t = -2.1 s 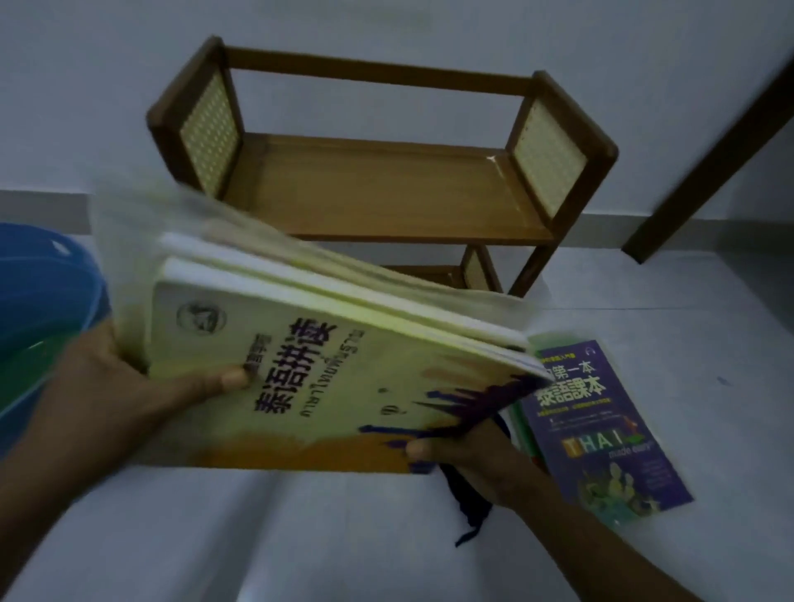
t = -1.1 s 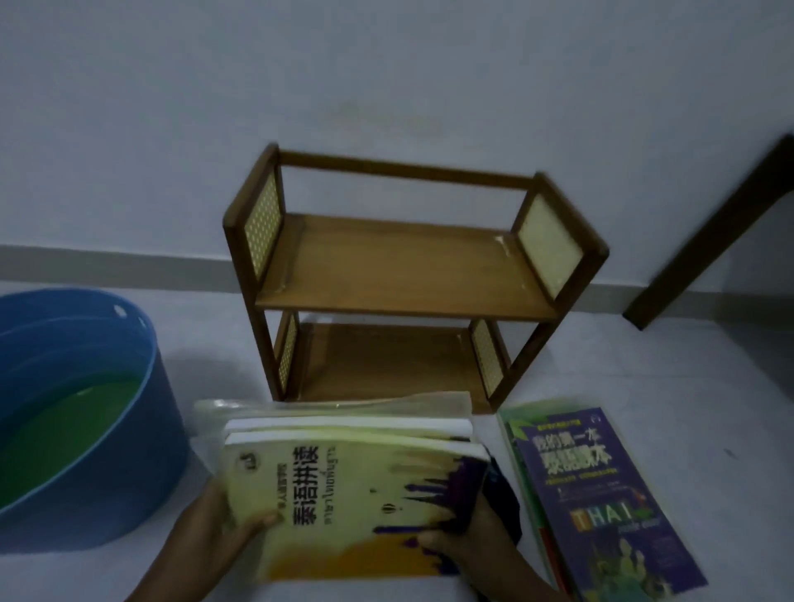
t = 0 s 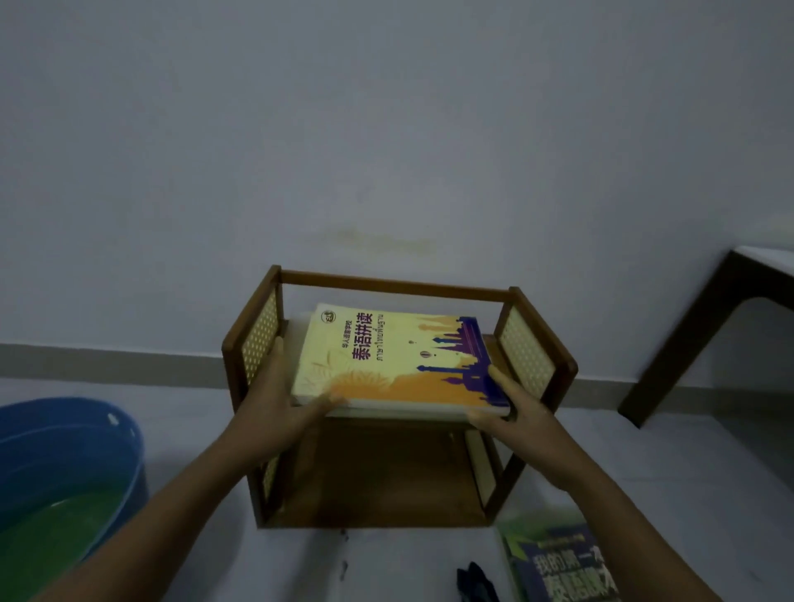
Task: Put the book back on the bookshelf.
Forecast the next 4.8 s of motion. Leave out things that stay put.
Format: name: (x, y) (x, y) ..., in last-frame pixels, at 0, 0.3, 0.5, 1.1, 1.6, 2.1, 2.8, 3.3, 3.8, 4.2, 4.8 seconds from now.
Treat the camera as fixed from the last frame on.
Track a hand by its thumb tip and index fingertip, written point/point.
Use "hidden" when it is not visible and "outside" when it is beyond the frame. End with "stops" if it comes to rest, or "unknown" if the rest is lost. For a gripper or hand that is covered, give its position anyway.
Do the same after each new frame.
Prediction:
stack of books with purple cover: (564, 573) (564, 573) (564, 573) outside outside (622, 560) outside outside (355, 587) outside (355, 600)
left hand: (341, 396)/(320, 339) (321, 404)/(309, 364) (315, 387)/(300, 365) outside outside (532, 553)/(503, 491) outside outside/(286, 538) (306, 592)/(310, 521) outside/(254, 587) outside/(275, 597)
right hand: (468, 409)/(481, 365) (473, 410)/(487, 366) (480, 395)/(484, 368) (607, 584)/(629, 582) outside (620, 577)/(613, 526) outside outside outside outside/(426, 598) outside/(441, 591)

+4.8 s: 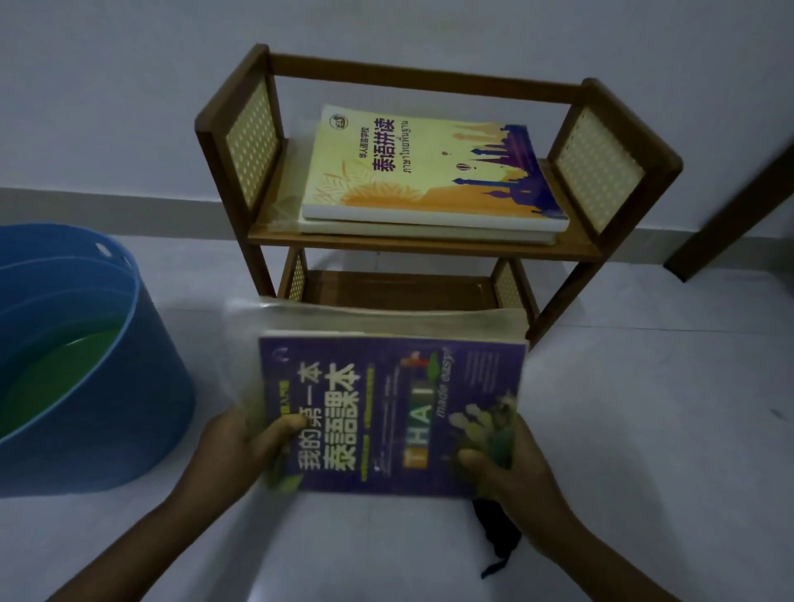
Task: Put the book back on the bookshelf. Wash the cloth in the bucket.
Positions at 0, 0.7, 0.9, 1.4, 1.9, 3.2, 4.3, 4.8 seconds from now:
stack of books with purple cover: (387, 412) (404, 310) (401, 315) stops
dark navy cloth: (498, 524) (498, 524) (498, 524) (498, 524) (274, 500) (292, 471) outside outside
left hand: (311, 420)/(307, 409) (346, 317)/(334, 284) (357, 328)/(338, 289) (345, 365)/(330, 325) (290, 387)/(278, 352) (287, 405)/(310, 396) outside outside
right hand: (461, 457)/(472, 410) (475, 329)/(472, 306) (457, 344)/(461, 316) (468, 380)/(496, 343) (268, 531)/(257, 488) (303, 427)/(306, 407) outside outside

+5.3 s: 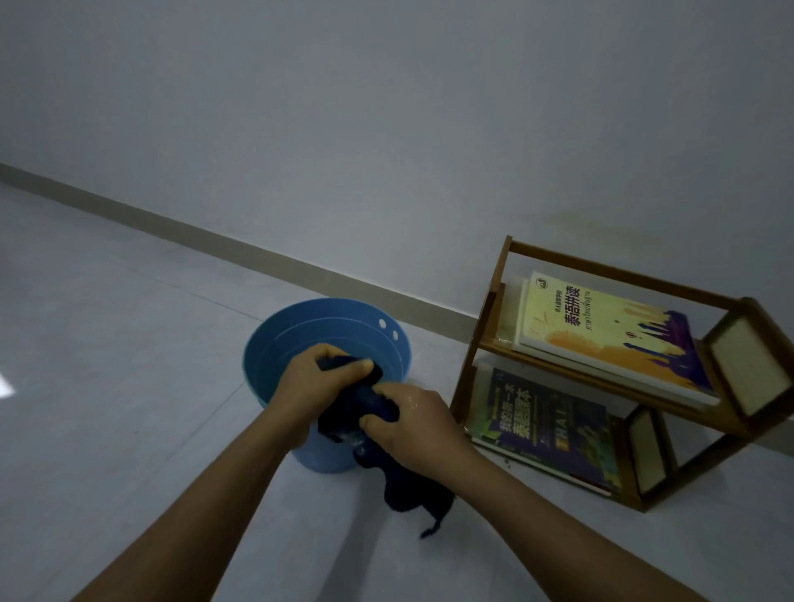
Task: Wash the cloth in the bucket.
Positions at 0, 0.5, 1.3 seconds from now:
dark navy cloth: (372, 434) (360, 433) (363, 450)
left hand: (370, 357)/(352, 366) (367, 420)/(369, 385) (356, 395)/(332, 349)
right hand: (365, 410)/(370, 402) (352, 400)/(362, 404) (358, 393)/(370, 345)

